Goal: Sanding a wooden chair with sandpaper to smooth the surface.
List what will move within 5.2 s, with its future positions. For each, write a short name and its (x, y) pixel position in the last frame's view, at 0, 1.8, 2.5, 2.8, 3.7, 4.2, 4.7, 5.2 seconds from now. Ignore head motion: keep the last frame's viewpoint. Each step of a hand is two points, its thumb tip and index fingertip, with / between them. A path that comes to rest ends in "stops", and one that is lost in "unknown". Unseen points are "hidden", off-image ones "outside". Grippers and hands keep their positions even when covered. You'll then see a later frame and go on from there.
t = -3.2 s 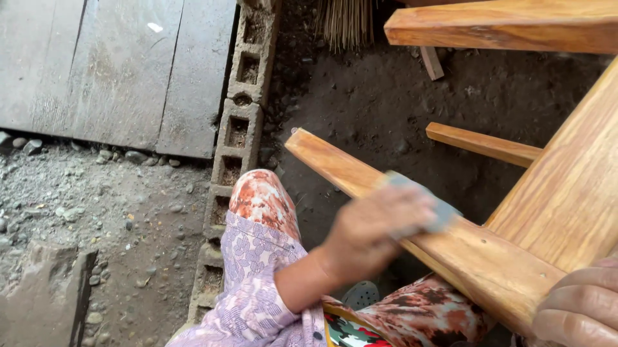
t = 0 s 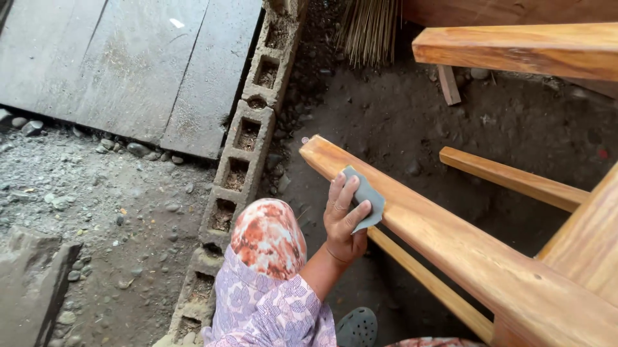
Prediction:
gray sandpaper piece: (363, 200) (524, 207) (388, 220) (350, 183) outside outside outside outside
left hand: (367, 226)/(373, 202) (508, 208)/(506, 206) (390, 244)/(385, 209) (363, 201)/(340, 185) outside outside outside outside

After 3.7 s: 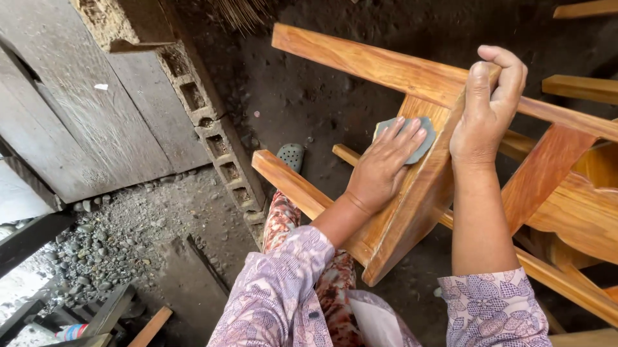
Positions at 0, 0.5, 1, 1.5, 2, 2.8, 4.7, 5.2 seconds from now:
wooden chair: (439, 178) (431, 164) (426, 172) (431, 175) (439, 186) (432, 178) hidden hidden
gray sandpaper piece: (406, 138) (387, 170) (404, 125) (369, 192) (363, 218) (378, 188) (384, 168) (385, 136)
left hand: (402, 161)/(420, 136) (391, 189)/(402, 164) (410, 146)/(418, 120) (372, 204)/(381, 185) (364, 228)/(377, 209) (383, 201)/(397, 185) (391, 191)/(402, 168) (385, 156)/(396, 134)
right hand: (482, 68)/(480, 55) (458, 72)/(479, 56) (460, 68)/(474, 60) (467, 71)/(489, 69) (457, 64)/(481, 64) (466, 72)/(478, 62) unknown

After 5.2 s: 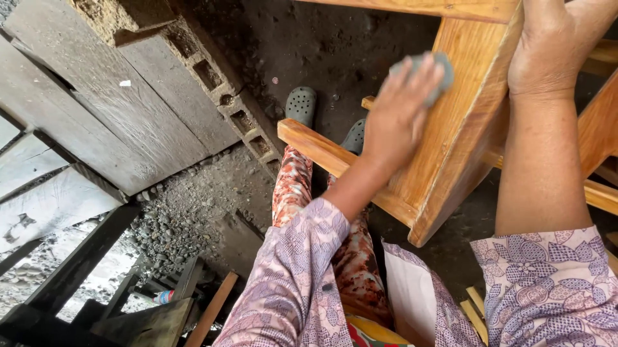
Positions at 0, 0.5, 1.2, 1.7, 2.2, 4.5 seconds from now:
wooden chair: hidden hidden (466, 93) (464, 96) (467, 105) (461, 81)
gray sandpaper piece: (425, 77) outside outside outside (479, 7) (414, 3)
left hand: (426, 103)/(439, 72) (388, 36)/outside (384, 20)/outside (427, 27)/outside (477, 41)/outside (427, 33)/outside

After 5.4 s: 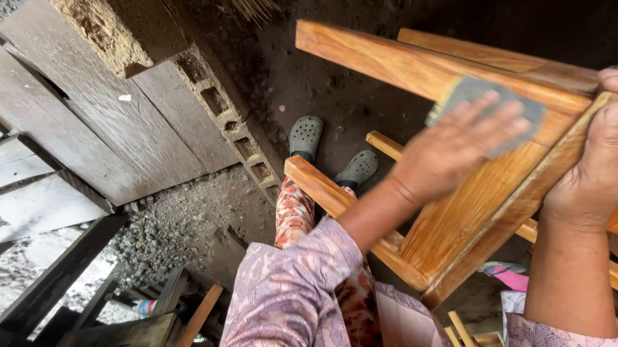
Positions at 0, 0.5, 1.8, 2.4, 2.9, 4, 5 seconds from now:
wooden chair: (502, 193) (501, 188) (517, 187) (512, 187) (503, 189) hidden (529, 174)
gray sandpaper piece: (488, 116) (460, 73) (359, 33) (465, 92) (391, 63) (482, 69) (397, 39)
left hand: (471, 140)/(520, 124) (480, 96)/(504, 78) (366, 38)/(372, 32) (450, 117)/(492, 97) (405, 94)/(411, 65) (476, 76)/(490, 73) (401, 49)/(412, 37)
right hand: outside/(603, 81) (614, 117)/(600, 85) outside/(603, 90) outside/(600, 89) (608, 115)/(596, 74) unknown

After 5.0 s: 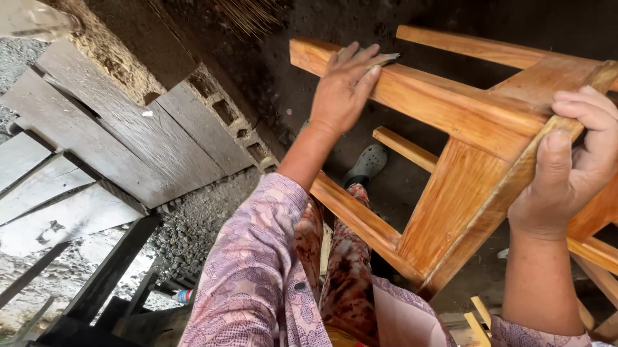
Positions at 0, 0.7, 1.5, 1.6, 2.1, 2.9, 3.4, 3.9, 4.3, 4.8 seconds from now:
wooden chair: (488, 193) (484, 193) (480, 193) (478, 192) (478, 208) (517, 207) (537, 217) (533, 208) (532, 204) (521, 213)
gray sandpaper piece: (379, 60) (322, 41) (409, 93) (355, 64) (491, 108) (424, 226) (503, 157) (455, 233) (479, 200) (498, 165)
left hand: (381, 71)/(394, 55) (327, 42)/(332, 50) (403, 115)/(425, 100) (358, 92)/(370, 71) (486, 139)/(513, 112) (429, 248)/(437, 225) (486, 180)/(513, 166) (442, 240)/(467, 229) (455, 217)/(493, 206) (473, 180)/(509, 172)

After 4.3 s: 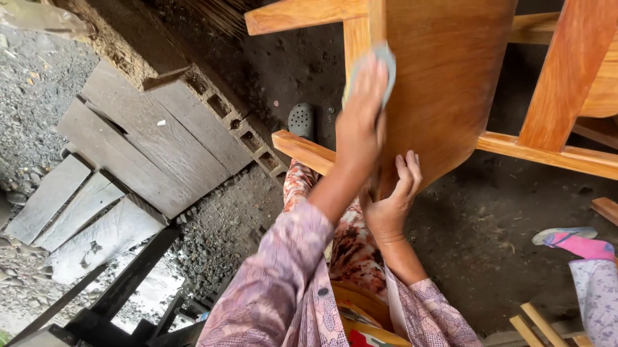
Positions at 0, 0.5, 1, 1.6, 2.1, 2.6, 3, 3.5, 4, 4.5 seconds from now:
wooden chair: (439, 82) (428, 89) (432, 91) (443, 102) (447, 93) (444, 89) (439, 77) (441, 79) (440, 84) (438, 95)
gray sandpaper piece: (377, 75) (380, 37) (372, 150) (372, 113) (380, 102) (369, 102) (366, 107) (379, 55) (380, 128) (377, 69)
left hand: (372, 107)/(381, 70) (374, 66)/(384, 35) (378, 175)/(393, 155) (370, 135)/(379, 110) (371, 127)/(380, 98) (368, 102)/(349, 70) (372, 94)/(344, 65) (388, 29)/(352, 12) (388, 110)/(360, 110) (386, 53)/(356, 54)
right hand: (373, 188)/(398, 158) (370, 186)/(396, 159) (370, 176)/(398, 160) (370, 182)/(398, 158) (369, 188)/(400, 155) (368, 184)/(399, 155) (368, 184)/(399, 154) (372, 183)/(400, 158) (367, 185)/(397, 156) (367, 182)/(399, 157)

